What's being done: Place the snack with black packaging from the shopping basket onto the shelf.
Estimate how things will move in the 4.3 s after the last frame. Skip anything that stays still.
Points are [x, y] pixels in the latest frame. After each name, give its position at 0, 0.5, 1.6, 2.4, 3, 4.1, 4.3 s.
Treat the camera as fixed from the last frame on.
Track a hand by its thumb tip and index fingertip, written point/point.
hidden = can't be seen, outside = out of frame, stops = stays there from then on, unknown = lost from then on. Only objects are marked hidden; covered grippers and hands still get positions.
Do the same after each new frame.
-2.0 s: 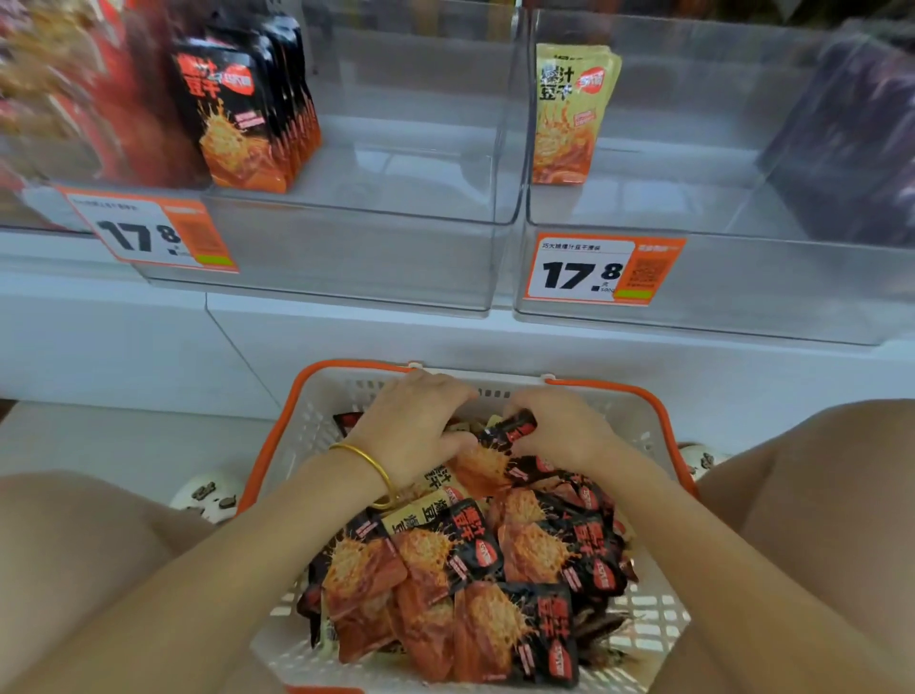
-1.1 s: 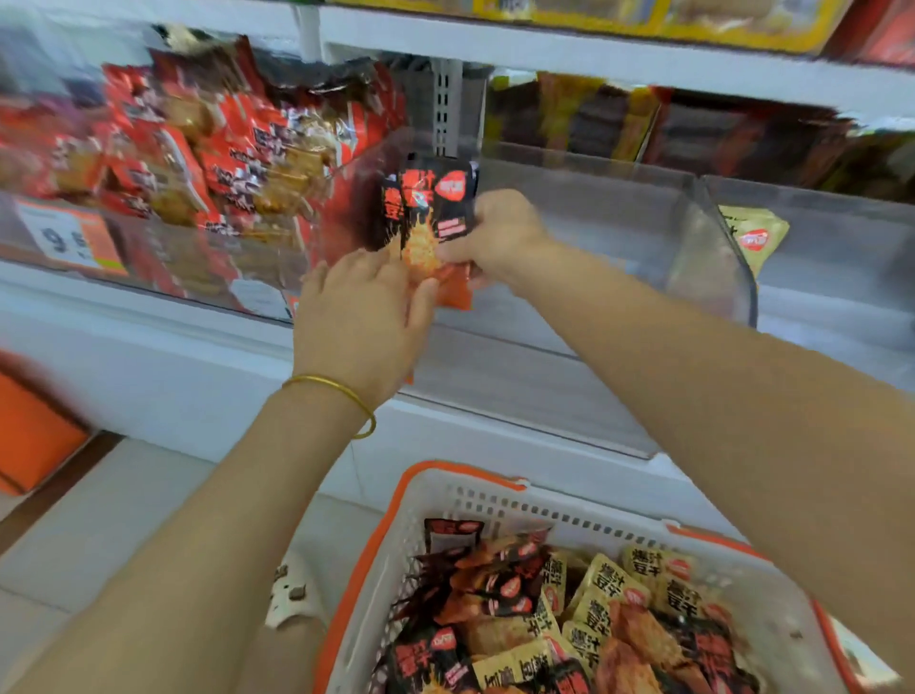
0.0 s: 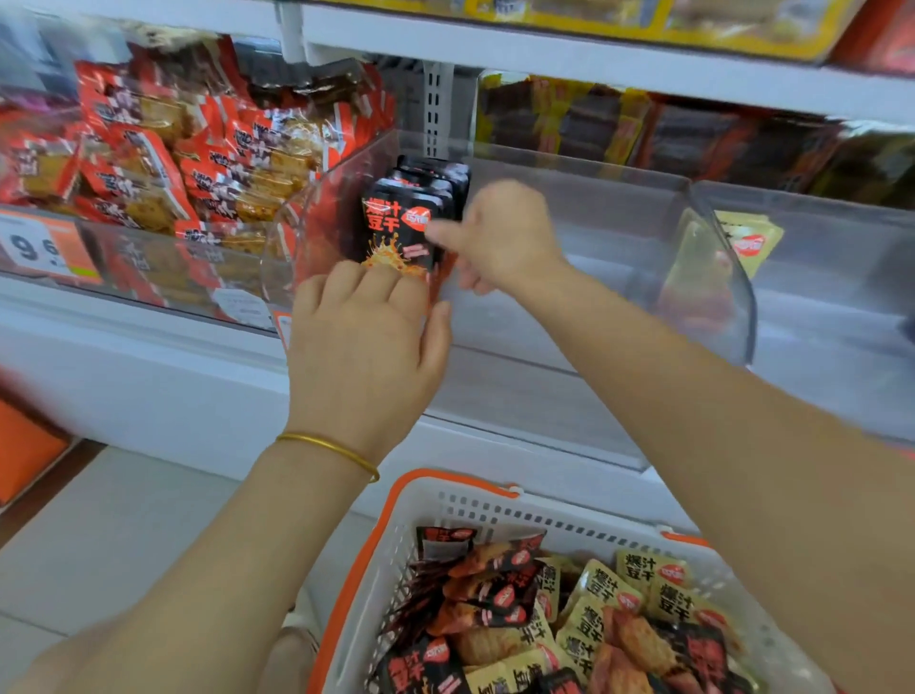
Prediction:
black snack packet: hidden [670, 657] [543, 317] [395, 246] [402, 255] stops
black snack packet: [669, 693] [669, 693] [669, 693] [669, 693] [669, 693] [606, 644] [590, 569]
left hand: [435, 301]/[409, 311] [594, 544]/[573, 540] [483, 306]/[484, 335] [420, 295]/[401, 315] [521, 361]/[507, 369] [608, 600]/[598, 574] [558, 534]/[554, 534]
right hand: [425, 226]/[460, 256] [672, 624]/[671, 606] [574, 322]/[576, 332] [405, 259]/[433, 267] [596, 404]/[633, 413] [623, 586]/[628, 595] [679, 573]/[615, 553]

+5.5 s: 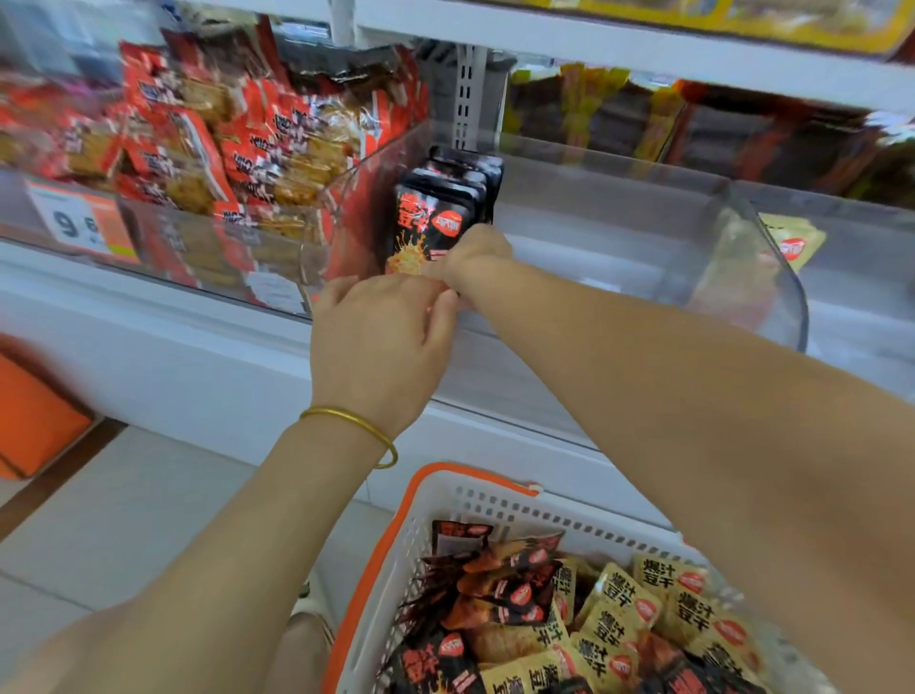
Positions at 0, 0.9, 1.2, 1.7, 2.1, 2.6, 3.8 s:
black snack packet: outside outside outside [743, 676] [663, 339] [435, 253] [434, 261]
left hand: [444, 289]/[438, 325] [638, 557]/[636, 549] [653, 596]/[636, 596] [666, 594]/[664, 595] [508, 293]/[528, 300] [454, 291]/[434, 318] [637, 567]/[612, 555]
right hand: [431, 248]/[456, 251] outside/[668, 648] outside/[672, 635] [694, 583]/[703, 562] [622, 328]/[613, 316] [436, 277]/[453, 262] [703, 619]/[701, 617]

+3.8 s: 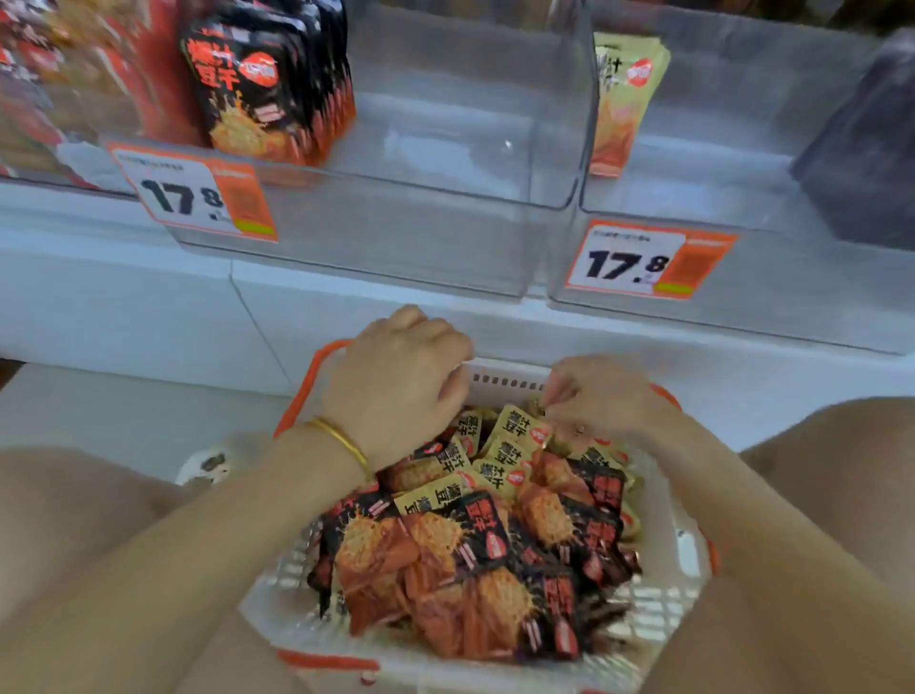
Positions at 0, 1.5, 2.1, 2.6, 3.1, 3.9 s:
black snack packet: hidden [426, 322] [244, 89] [239, 97] stops
left hand: [466, 366]/[461, 368] [385, 342]/[382, 337] [237, 108]/[229, 162] [240, 115]/[235, 169] [264, 150]/[261, 151] [426, 287]/[444, 272]
right hand: [551, 414]/[548, 412] [447, 337]/[440, 324] [254, 118]/[273, 103] [243, 121]/[277, 147] [309, 97]/[343, 54] [492, 408]/[497, 402]

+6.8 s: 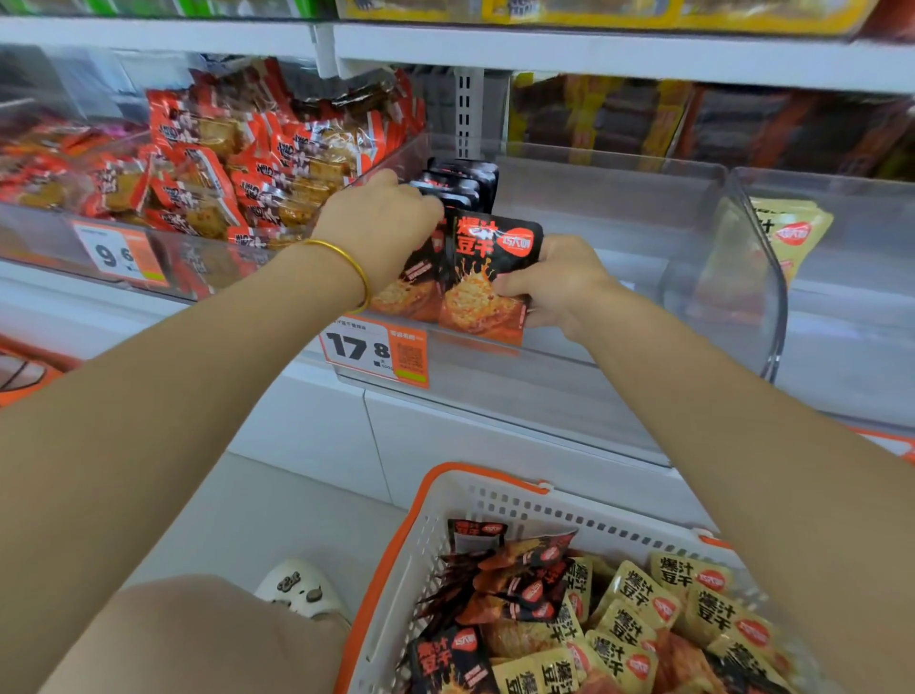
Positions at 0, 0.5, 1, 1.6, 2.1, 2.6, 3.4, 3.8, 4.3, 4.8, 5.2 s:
black snack packet: [486, 279] [425, 269] [406, 262] [398, 257] [398, 257] [398, 257] [398, 257] hidden hidden hidden hidden
black snack packet: hidden hidden hidden outside outside [634, 663] [477, 245] [408, 270] stops
left hand: [372, 219]/[412, 216] [369, 237]/[392, 231] [395, 265]/[375, 304] [541, 520]/[523, 506] [575, 607]/[563, 599] [566, 579]/[574, 567] [364, 271]/[375, 282] [406, 313]/[399, 316] [406, 315]/[407, 314] [502, 516]/[496, 487] [542, 572]/[537, 554]
right hand: [489, 294]/[492, 267] [421, 286]/[437, 272] [413, 296]/[429, 296] [589, 523]/[613, 519] outside/[650, 684] [647, 619]/[632, 583] [485, 252]/[492, 216] [421, 287]/[456, 283] [407, 295]/[442, 305] [549, 544]/[563, 554] [559, 676]/[565, 644]

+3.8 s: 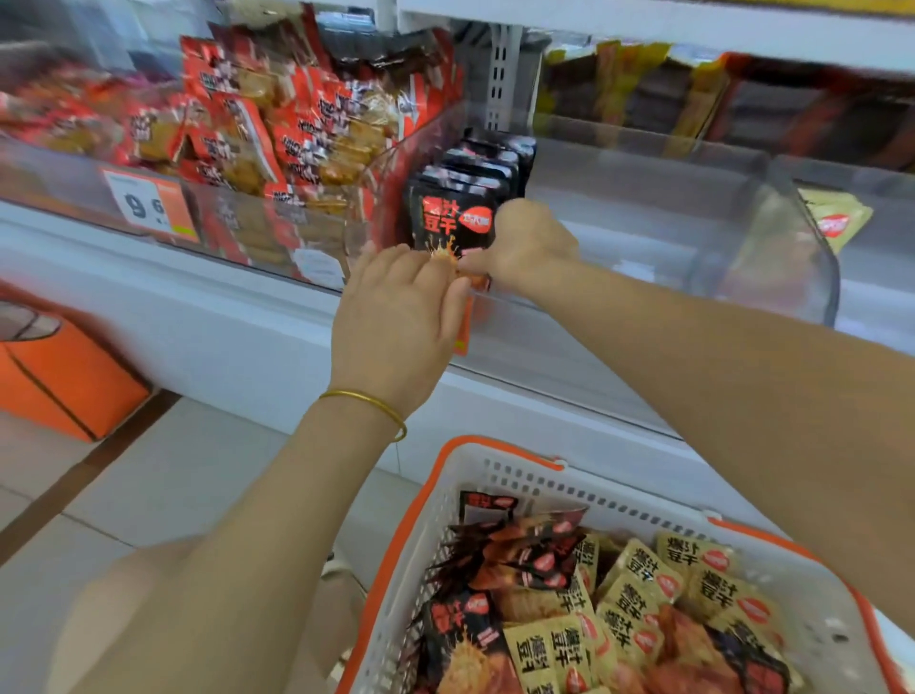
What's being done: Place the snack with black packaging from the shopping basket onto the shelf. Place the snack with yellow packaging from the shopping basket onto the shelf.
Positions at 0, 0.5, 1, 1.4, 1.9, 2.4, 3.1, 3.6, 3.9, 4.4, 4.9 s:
yellow snack packet: [572, 658] [572, 658] [572, 658] [572, 658] [656, 629] outside [789, 264] [789, 256] [813, 267] stops
yellow snack packet: hidden hidden hidden hidden hidden [641, 643] [641, 643] [641, 643] [641, 643] [641, 643] [667, 624]
left hand: [455, 277]/[441, 282] [455, 279]/[449, 281] [541, 480]/[532, 454] [567, 539]/[560, 523] [661, 591]/[652, 561] outside [839, 318]/[815, 300] [828, 316]/[822, 297] [858, 375]/[878, 355] [655, 552]/[668, 553] [660, 542]/[663, 541]
right hand: [459, 257]/[497, 253] [443, 264]/[479, 275] [584, 510]/[597, 519] [568, 642]/[574, 612] [681, 570]/[695, 564] outside [779, 290]/[803, 294] [781, 277]/[825, 291] [911, 277]/outside [656, 658]/[662, 661] [677, 600]/[693, 605]

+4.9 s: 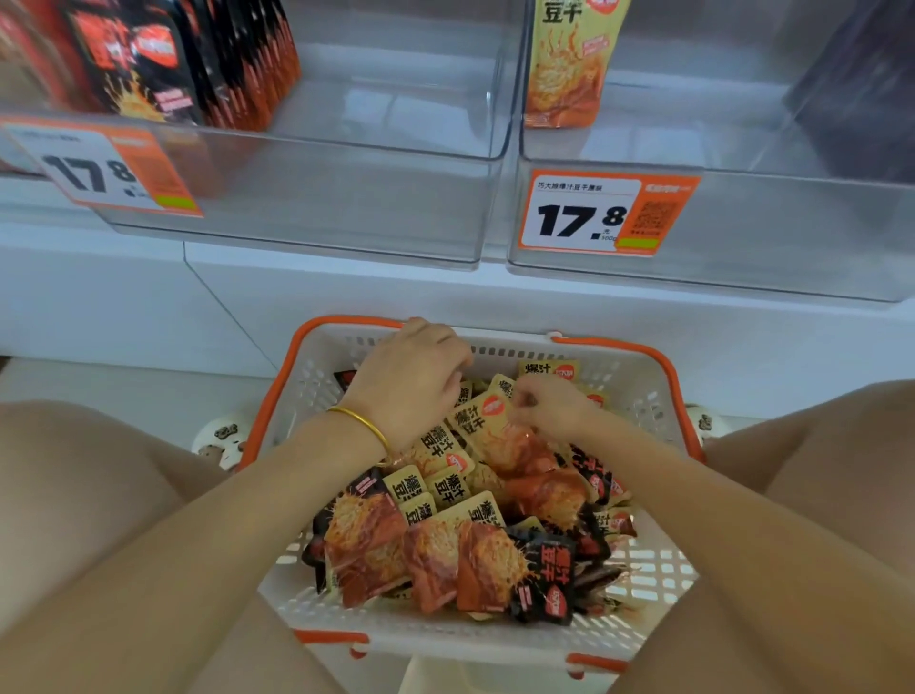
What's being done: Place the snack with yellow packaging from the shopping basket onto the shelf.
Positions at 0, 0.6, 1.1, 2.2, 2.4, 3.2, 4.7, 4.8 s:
yellow snack packet: [500, 432] [525, 388] [617, 57] [583, 56] stops
yellow snack packet: hidden hidden [512, 452] [512, 452] [512, 452] [500, 413] [581, 49] [583, 53]
left hand: [459, 363]/[469, 362] [530, 346]/[519, 327] [567, 75]/outside [504, 185]/[528, 95] [463, 332]/[489, 288] [499, 379]/[495, 353] [540, 68]/outside [538, 69]/outside
right hand: [510, 412]/[519, 411] [534, 391]/[521, 373] [607, 78]/[613, 45] [628, 30]/outside [522, 306]/[529, 296] [512, 375]/[513, 375] [554, 91]/[574, 92] [552, 97]/[577, 98]

